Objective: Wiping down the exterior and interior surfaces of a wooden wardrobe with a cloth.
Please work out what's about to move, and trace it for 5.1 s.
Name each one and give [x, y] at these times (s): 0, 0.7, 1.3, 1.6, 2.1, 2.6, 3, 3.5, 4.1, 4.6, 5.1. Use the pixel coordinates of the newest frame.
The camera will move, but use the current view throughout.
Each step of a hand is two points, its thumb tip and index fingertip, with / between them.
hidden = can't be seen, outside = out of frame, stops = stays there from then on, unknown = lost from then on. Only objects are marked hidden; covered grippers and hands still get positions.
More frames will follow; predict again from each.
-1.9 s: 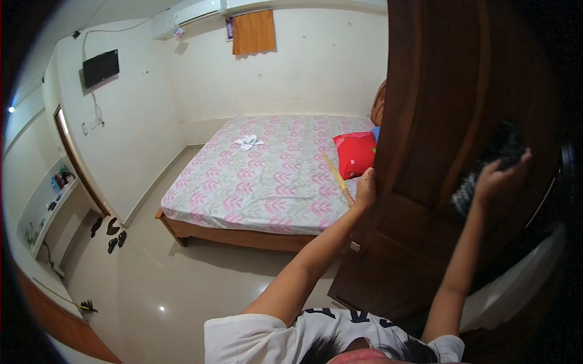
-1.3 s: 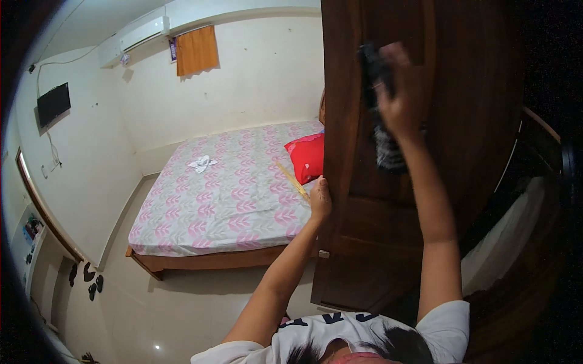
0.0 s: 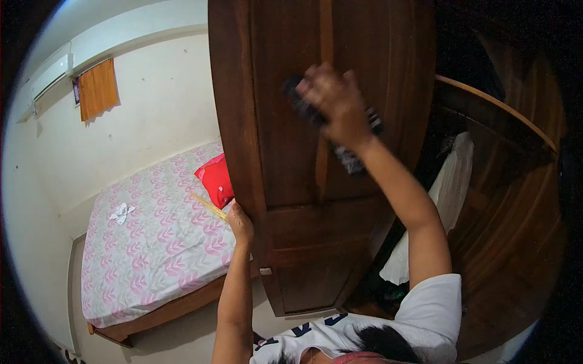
dark striped cloth: [330, 123] [302, 138] [258, 113] [251, 115] [369, 88] [384, 146] [380, 187] [316, 207] [319, 75] [367, 93] [371, 124]
wooden wardrobe door with inset panels: [321, 155] [317, 154] [312, 149] [314, 146] [325, 153] [319, 153] [315, 149] [336, 142] [326, 126] [335, 131] [340, 137]
left hand: [233, 204]/[242, 195] [237, 207]/[247, 207] [239, 203]/[248, 207] [243, 201]/[252, 207] [236, 200]/[248, 202] [231, 199]/[241, 193] [233, 202]/[240, 205] [327, 206]/[300, 173] [326, 63]/[312, 41] [359, 87]/[375, 73] [365, 117]/[374, 97]
right hand: [322, 110]/[302, 90] [301, 120]/[283, 92] [230, 133]/[208, 121] [236, 120]/[211, 99] [347, 73]/[358, 53] [380, 136]/[386, 114] [387, 165]/[392, 159] [338, 176]/[320, 179] [383, 137]/[412, 122] [384, 143]/[414, 127] [382, 141]/[415, 126]

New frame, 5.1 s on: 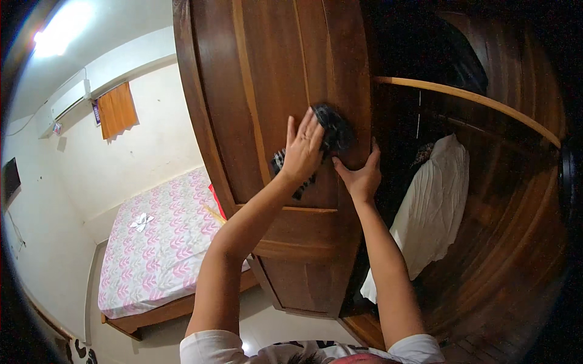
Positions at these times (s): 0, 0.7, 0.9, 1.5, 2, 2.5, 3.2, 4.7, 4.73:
dark striped cloth: [321, 144] [279, 105] [232, 112] [201, 85] [216, 128] [294, 81] [347, 121] [420, 108] [424, 111]
wooden wardrobe door with inset panels: [290, 159] [296, 162] [288, 158] [286, 156] [294, 155] [294, 161] [292, 165] [300, 102] [300, 102]
left hand: [316, 137]/[319, 117] [273, 103]/[272, 86] [237, 106]/[221, 93] [202, 78]/[192, 68] [220, 125]/[203, 118] [292, 86]/[288, 68] [351, 122]/[362, 108] [433, 88]/[421, 82] [437, 87]/[422, 84]
right hand: [337, 158]/[375, 139] [339, 160]/[373, 144] [335, 159]/[369, 145] [338, 159]/[370, 144] [338, 160]/[372, 145] [338, 171]/[366, 156] [336, 188]/[371, 169] [535, 118]/[539, 134] [534, 116]/[538, 131]

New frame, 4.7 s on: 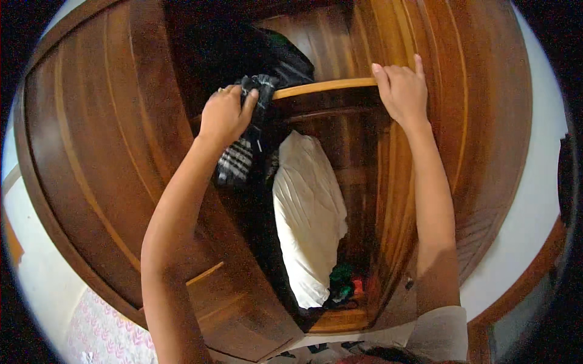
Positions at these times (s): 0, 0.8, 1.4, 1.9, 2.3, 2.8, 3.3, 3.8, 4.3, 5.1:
dark striped cloth: [250, 123] [323, 111] [293, 102] [333, 106] [237, 119] [364, 99] [220, 120] [373, 98] [273, 104] [339, 87]
left hand: [255, 92]/[239, 97] [334, 73]/[321, 75] [299, 102]/[288, 81] [344, 83]/[322, 82] [234, 90]/[223, 104] [364, 65]/[343, 75] [221, 90]/[207, 106] [381, 62]/[360, 70] [272, 85]/[256, 90] [334, 87]/[329, 72]
right hand: [375, 65]/[385, 76] [388, 69]/[395, 81] [405, 95]/[408, 75] [410, 97]/[412, 75] [364, 84]/[392, 72] [374, 73]/[387, 73] [381, 80]/[390, 71] [412, 103]/[416, 70] [399, 96]/[402, 68] [354, 71]/[361, 79]

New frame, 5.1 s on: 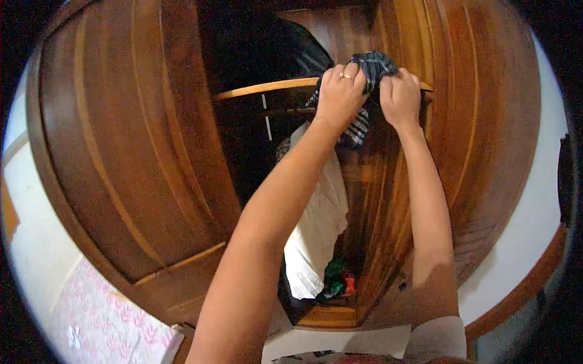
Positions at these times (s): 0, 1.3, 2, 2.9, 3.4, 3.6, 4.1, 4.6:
dark striped cloth: [364, 89] [67, 205] [176, 222] [154, 287] [137, 210] [192, 202] [156, 145] [183, 118]
wooden wardrobe door with inset panels: [146, 173] [146, 173] [148, 212] [145, 214] [150, 214] [152, 220] [154, 208] [143, 193]
left hand: [359, 89]/[357, 74] [67, 193]/[49, 183] [191, 228]/[179, 201] [150, 283]/[136, 282] [154, 205]/[137, 187] [201, 199]/[204, 180] [174, 137]/[162, 114] [215, 126]/[216, 111]
right hand: [381, 76]/[385, 84] [247, 127]/[252, 98] [207, 164]/[218, 132] [214, 160]/[225, 131] [213, 166]/[226, 137] [219, 180]/[226, 151] [223, 214]/[250, 187] [218, 239]/[242, 209]

